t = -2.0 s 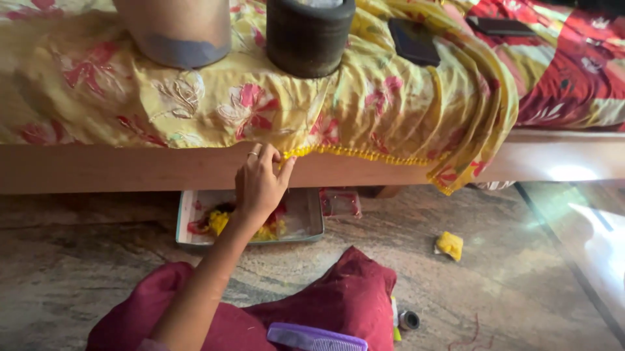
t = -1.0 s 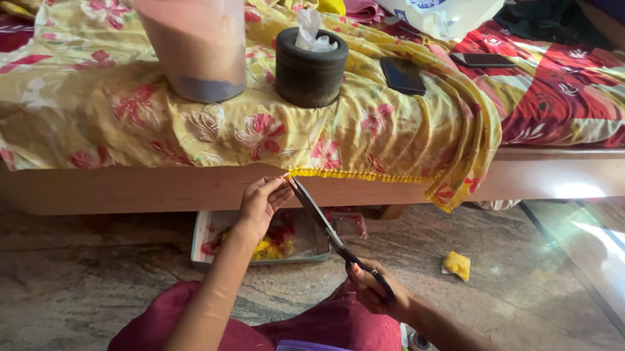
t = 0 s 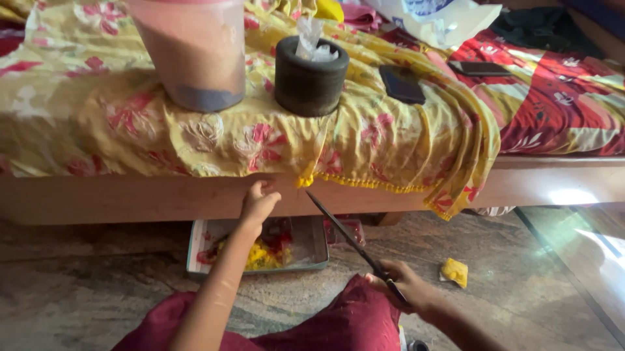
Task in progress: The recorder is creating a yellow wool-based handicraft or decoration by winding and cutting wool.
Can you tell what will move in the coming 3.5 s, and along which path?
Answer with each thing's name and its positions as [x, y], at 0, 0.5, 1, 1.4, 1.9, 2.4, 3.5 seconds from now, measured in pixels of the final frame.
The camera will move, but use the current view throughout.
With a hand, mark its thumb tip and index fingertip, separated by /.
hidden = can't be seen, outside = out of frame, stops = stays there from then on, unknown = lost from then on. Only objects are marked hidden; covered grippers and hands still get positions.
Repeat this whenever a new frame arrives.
large black scissors: [367, 257] [384, 213] [379, 204] [376, 203] [371, 200] [370, 195] hidden
left hand: [281, 194]/[273, 184] [311, 214]/[315, 214] [303, 209]/[311, 215] [304, 211]/[312, 216] [302, 212]/[307, 217] [298, 214]/[304, 218] [296, 285]/[294, 291]
right hand: [367, 277]/[378, 283] [405, 240]/[415, 219] [400, 232]/[414, 210] [400, 229]/[414, 209] [410, 218]/[406, 200] [416, 209]/[402, 191] outside

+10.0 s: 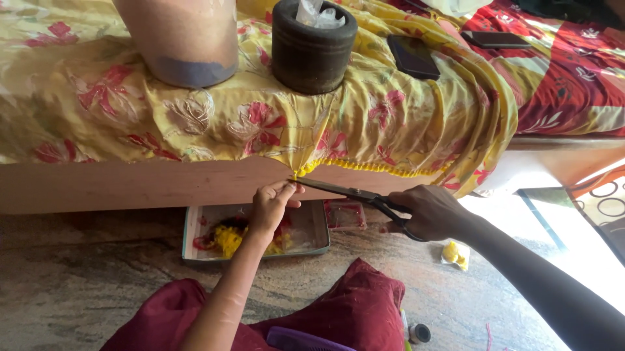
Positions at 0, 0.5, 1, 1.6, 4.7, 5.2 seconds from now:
left hand: [293, 184]/[303, 188] [293, 186]/[302, 188] [293, 187]/[302, 189] [294, 185]/[300, 187] [297, 172]/[298, 173] [298, 172]/[299, 174]
right hand: [384, 233]/[393, 212] [383, 237]/[383, 212] [381, 238]/[403, 223] [375, 244]/[399, 227] unknown

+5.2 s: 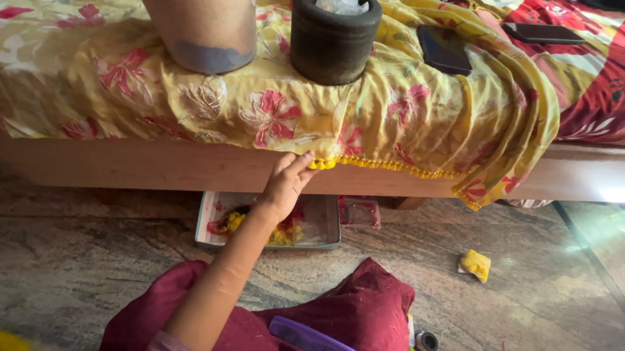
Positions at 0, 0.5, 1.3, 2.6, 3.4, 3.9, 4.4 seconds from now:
left hand: [311, 154]/[313, 157] [325, 157]/[329, 158] [318, 168]/[319, 168] [308, 153]/[327, 155] [308, 149]/[345, 149] [310, 193]/[308, 181] [221, 254]/[219, 247]

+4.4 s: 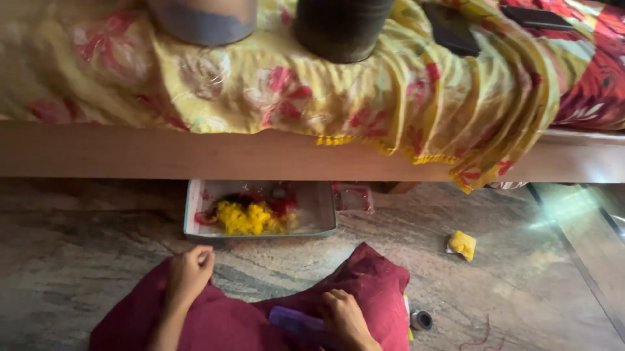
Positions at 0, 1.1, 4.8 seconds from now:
long bundle of yellow wool: outside outside [18, 339]
left hand: [213, 253]/[210, 246] [234, 236]/[233, 233] [41, 349]/[31, 338]
right hand: [321, 308]/[321, 304] [243, 269]/[244, 264] unknown

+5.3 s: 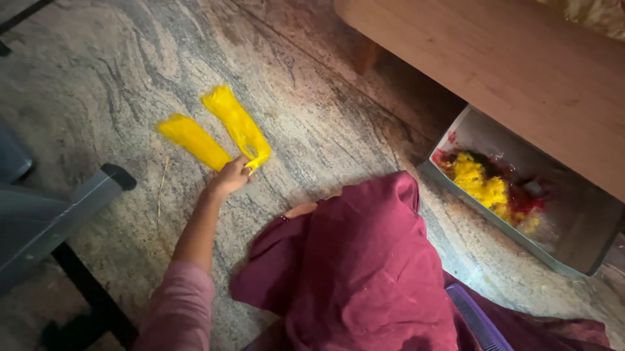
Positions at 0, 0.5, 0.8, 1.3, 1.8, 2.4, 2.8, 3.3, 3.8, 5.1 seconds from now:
purple comb: [478, 320] [478, 320] [478, 320] [478, 320] [478, 320] [478, 320] [478, 320] [478, 320] [478, 320] outside
long bundle of yellow wool: [247, 166] [214, 143] [240, 106] [495, 215] [557, 280] outside outside outside [509, 346] [493, 338]
left hand: [249, 170]/[248, 162] [229, 112]/[215, 98] [287, 57]/[285, 48] outside/[618, 171] outside outside outside outside [406, 232]/[406, 227] [421, 255]/[430, 243]

